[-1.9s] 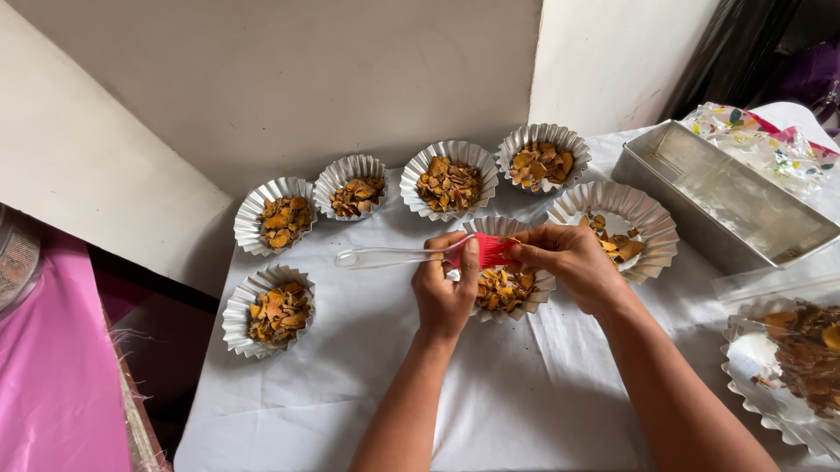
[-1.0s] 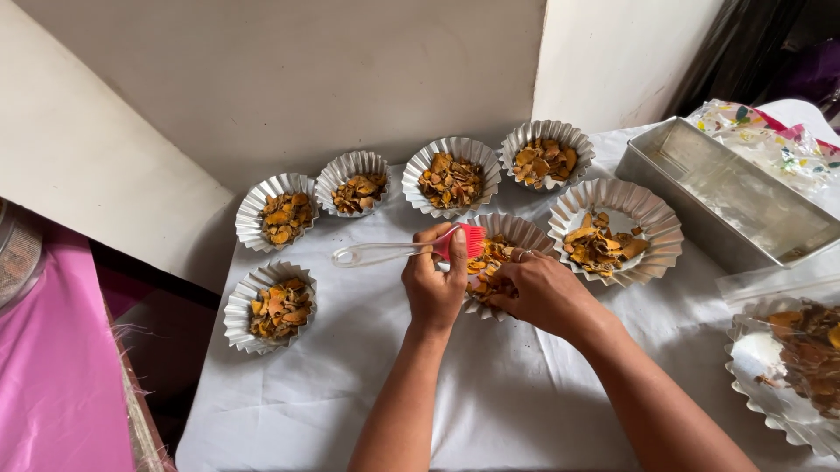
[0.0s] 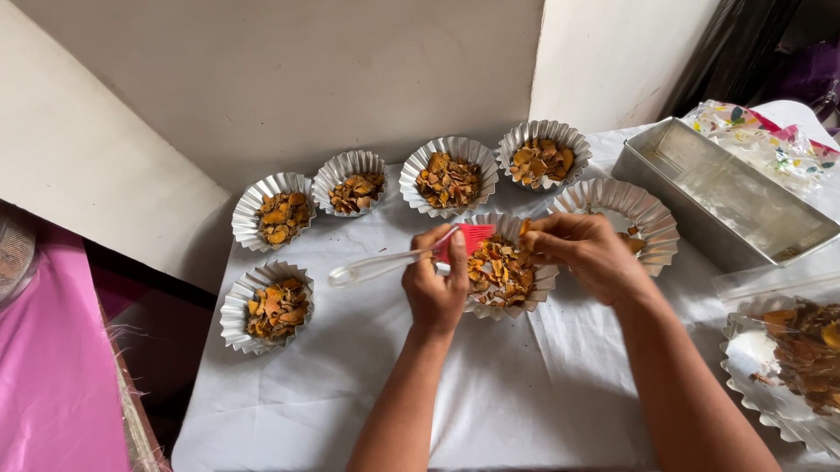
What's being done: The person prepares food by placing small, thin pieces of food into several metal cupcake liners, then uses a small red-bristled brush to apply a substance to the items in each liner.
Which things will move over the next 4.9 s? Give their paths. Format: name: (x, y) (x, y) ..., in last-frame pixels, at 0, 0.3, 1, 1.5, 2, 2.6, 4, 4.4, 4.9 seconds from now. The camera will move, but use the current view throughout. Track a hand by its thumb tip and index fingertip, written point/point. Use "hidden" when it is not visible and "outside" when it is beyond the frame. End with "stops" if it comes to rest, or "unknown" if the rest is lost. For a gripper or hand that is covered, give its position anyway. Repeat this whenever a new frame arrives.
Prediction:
red silicone brush with clear handle: (413, 256) (417, 255) (419, 250) (420, 251) (424, 255) (412, 247) (438, 258) (441, 253) (413, 245)
pinch of dried orange slices: (525, 229) (591, 242) hidden hidden (503, 254) (583, 236) (514, 239) (513, 227) (579, 235)
left hand: (460, 236)/(452, 231) (460, 240)/(452, 228) (464, 232)/(454, 225) (464, 234)/(455, 227) (472, 242)/(462, 235) (461, 240)/(451, 230) (482, 244)/(475, 236) (489, 245)/(482, 240) (459, 235)/(451, 228)
right hand: (531, 238)/(526, 236) (596, 242)/(594, 238) (507, 293)/(507, 275) (498, 280)/(499, 272) (504, 251)/(502, 244) (594, 242)/(585, 237) (516, 242)/(514, 241) (527, 232)/(519, 230) (570, 235)/(576, 220)

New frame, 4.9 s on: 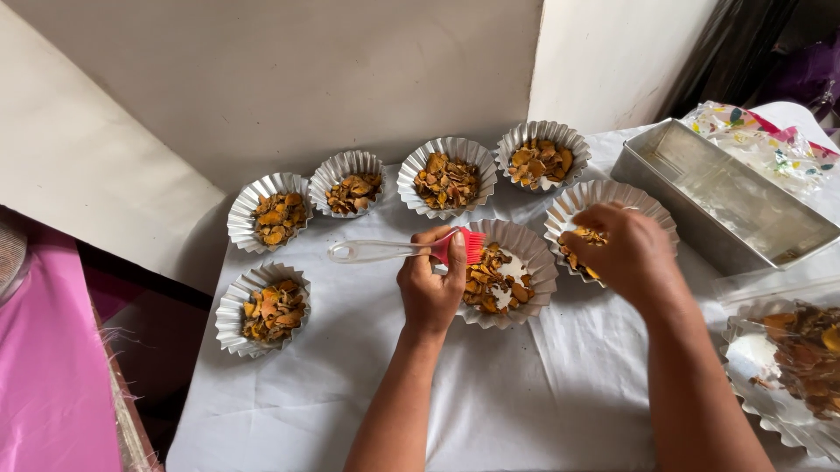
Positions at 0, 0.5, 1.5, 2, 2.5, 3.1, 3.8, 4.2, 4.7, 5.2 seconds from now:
red silicone brush with clear handle: (409, 249) (395, 250) (397, 245) (404, 266) (439, 240) (400, 249) (399, 251) (396, 260) (405, 251) (405, 245)
pinch of dried orange slices: (577, 239) (502, 278) (497, 263) (506, 249) (599, 242) (556, 244) (508, 247) (510, 245) (602, 242) (545, 251)
left hand: (456, 239)/(448, 232) (444, 231)/(433, 224) (452, 234)/(441, 229) (465, 247)/(455, 240) (486, 249)/(482, 242) (457, 237)/(449, 230) (458, 239)/(449, 232) (456, 246)/(445, 238) (458, 240)/(450, 231) (459, 236)/(449, 230)
right hand: (568, 239)/(575, 223) (493, 291)/(495, 271) (504, 268)/(504, 256) (507, 253)/(507, 245) (606, 246)/(601, 234) (496, 284)/(499, 257) (512, 256)/(506, 246) (515, 254)/(505, 247) (603, 247)/(605, 241) (519, 288)/(507, 265)

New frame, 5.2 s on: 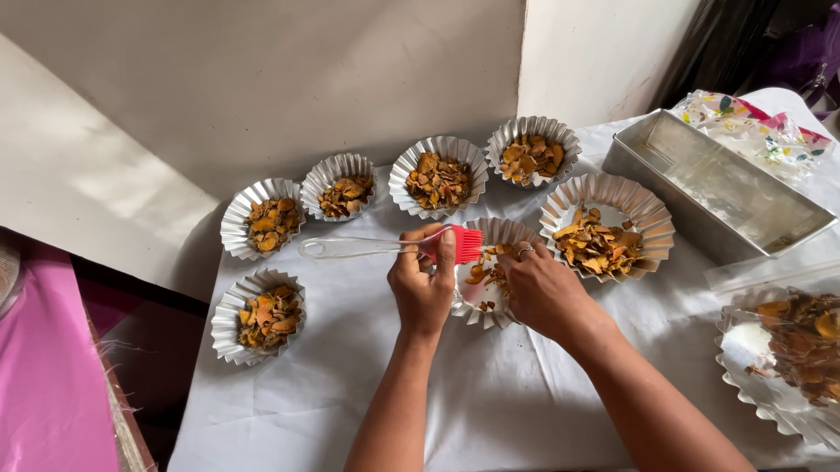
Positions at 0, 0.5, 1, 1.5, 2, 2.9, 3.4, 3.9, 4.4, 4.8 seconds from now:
red silicone brush with clear handle: (395, 246) (395, 245) (395, 254) (465, 252) (393, 249) (398, 247) (392, 245) (395, 241) (387, 242) (387, 242)
pinch of dried orange slices: (537, 246) (494, 255) (512, 233) (581, 230) (549, 244) (497, 266) (542, 225) (524, 243) (508, 257) (497, 268)
left hand: (449, 236)/(439, 229) (449, 235)/(439, 230) (446, 241)/(437, 235) (510, 274)/(509, 264) (450, 234)/(439, 227) (451, 232)/(440, 226) (446, 233)/(437, 228) (446, 231)/(436, 226) (437, 227)/(427, 222) (439, 228)/(427, 222)
right hand: (513, 284)/(500, 262) (499, 270)/(497, 267) (520, 237)/(514, 235) (580, 230)/(586, 233) (481, 283)/(486, 254) (496, 268)/(497, 264) (544, 235)/(546, 227) (562, 235)/(555, 213) (493, 272)/(489, 267) (502, 278)/(501, 265)

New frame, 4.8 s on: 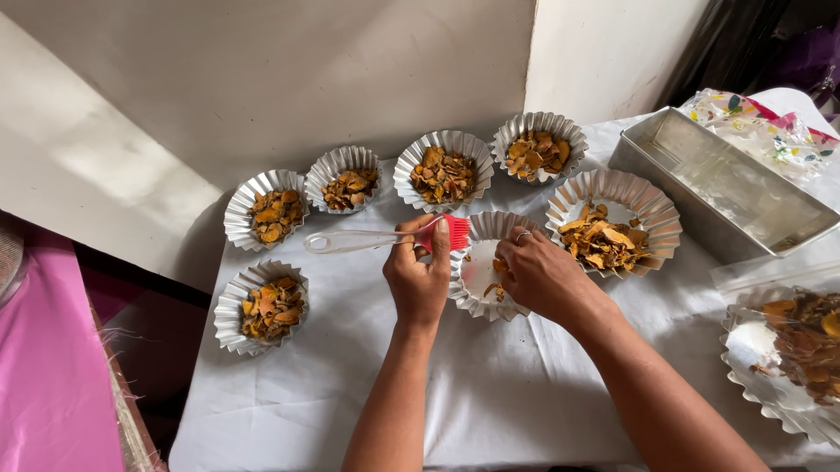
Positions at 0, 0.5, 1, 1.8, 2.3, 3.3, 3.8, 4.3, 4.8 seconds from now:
red silicone brush with clear handle: (391, 237) (394, 238) (405, 255) (484, 248) (408, 232) (398, 234) (399, 235) (400, 241) (457, 241)
pinch of dried orange slices: (500, 266) (502, 264) (509, 226) (600, 218) hidden hidden (491, 279) (501, 248) (595, 233)
left hand: (443, 225)/(431, 219) (446, 225)/(435, 220) (462, 237)/(450, 228) (513, 271)/(501, 272) (446, 226)/(434, 221) (440, 223)/(429, 217) (444, 225)/(430, 217) (454, 229)/(444, 223) (502, 259)/(499, 254)
right hand: (505, 277)/(504, 263) (497, 277)/(497, 271) (516, 232)/(508, 225) (594, 221)/(591, 208) (499, 283)/(496, 267) (475, 289)/(469, 271) (498, 290)/(495, 279) (503, 255)/(499, 247) (604, 235)/(598, 231)

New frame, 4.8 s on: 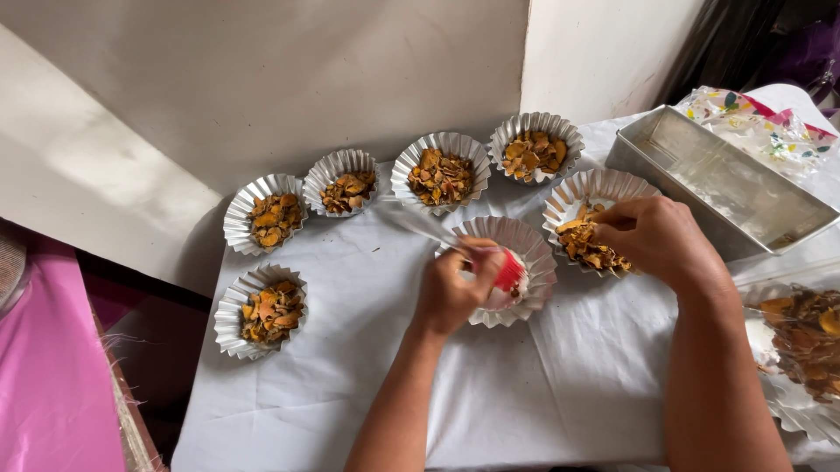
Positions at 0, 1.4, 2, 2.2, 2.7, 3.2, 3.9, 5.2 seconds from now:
red silicone brush with clear handle: (454, 241) (379, 234) (382, 234) (384, 234) (412, 239) (392, 234) (230, 198) (255, 275)
large fluted metal tin: (496, 271) (496, 271) (496, 271) (496, 271) (496, 271) (496, 271) (496, 271) (495, 289)
pinch of dried orange slices: (592, 231) hidden hidden hidden (508, 228) (589, 220) hidden hidden
left hand: (499, 258)/(496, 253) (428, 219)/(419, 216) (430, 221)/(419, 215) (432, 221)/(421, 214) (468, 234)/(458, 228) (444, 229)/(440, 223) (261, 235)/(264, 218) (440, 297)/(431, 266)
right hand: (601, 233)/(595, 229) (464, 281)/(462, 271) (480, 287)/(478, 283) (483, 288)/(484, 284) (508, 228)/(505, 224) (599, 222)/(593, 220) (504, 304)/(496, 284) (589, 262)/(578, 252)

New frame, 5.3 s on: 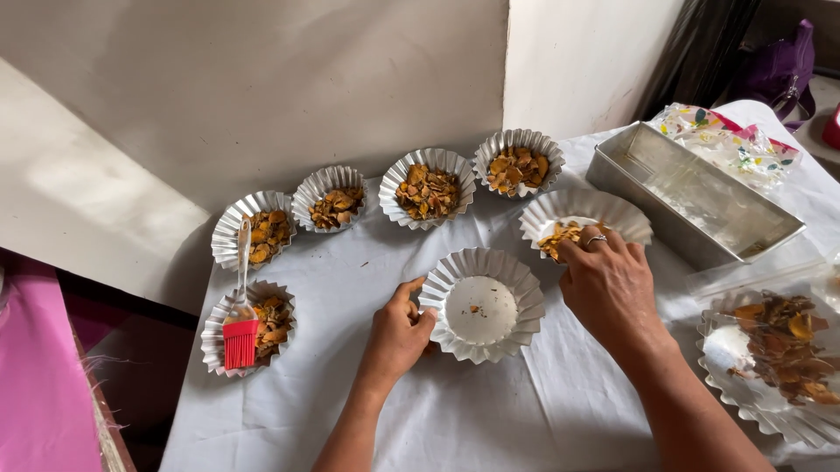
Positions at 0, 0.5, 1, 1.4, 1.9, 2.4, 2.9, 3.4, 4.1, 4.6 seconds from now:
large fluted metal tin: (482, 304) (560, 282) (607, 244) stops
large fluted metal tin: (585, 229) (580, 232) (516, 258) (484, 261) (479, 271) stops
small clear plastic bag: hidden hidden hidden hidden hidden (710, 199) (709, 198) (579, 218) (517, 256) (549, 246)
left hand: (430, 314)/(423, 284) (525, 298)/(516, 270) (432, 262)/(438, 248) (428, 276)/(427, 251) (429, 282)/(429, 256) (425, 286)/(431, 259) (422, 287)/(430, 260) (472, 298)/(454, 257) (521, 282)/(486, 244) (458, 252)/(452, 238)
right hand: (573, 273)/(566, 262) (585, 283)/(583, 278) (534, 304)/(527, 300) (503, 317)/(484, 296) (646, 282)/(635, 233) (712, 176)/(736, 193) (713, 183)/(727, 189) (628, 197)/(613, 183) (522, 286)/(523, 195) (539, 271)/(539, 190)

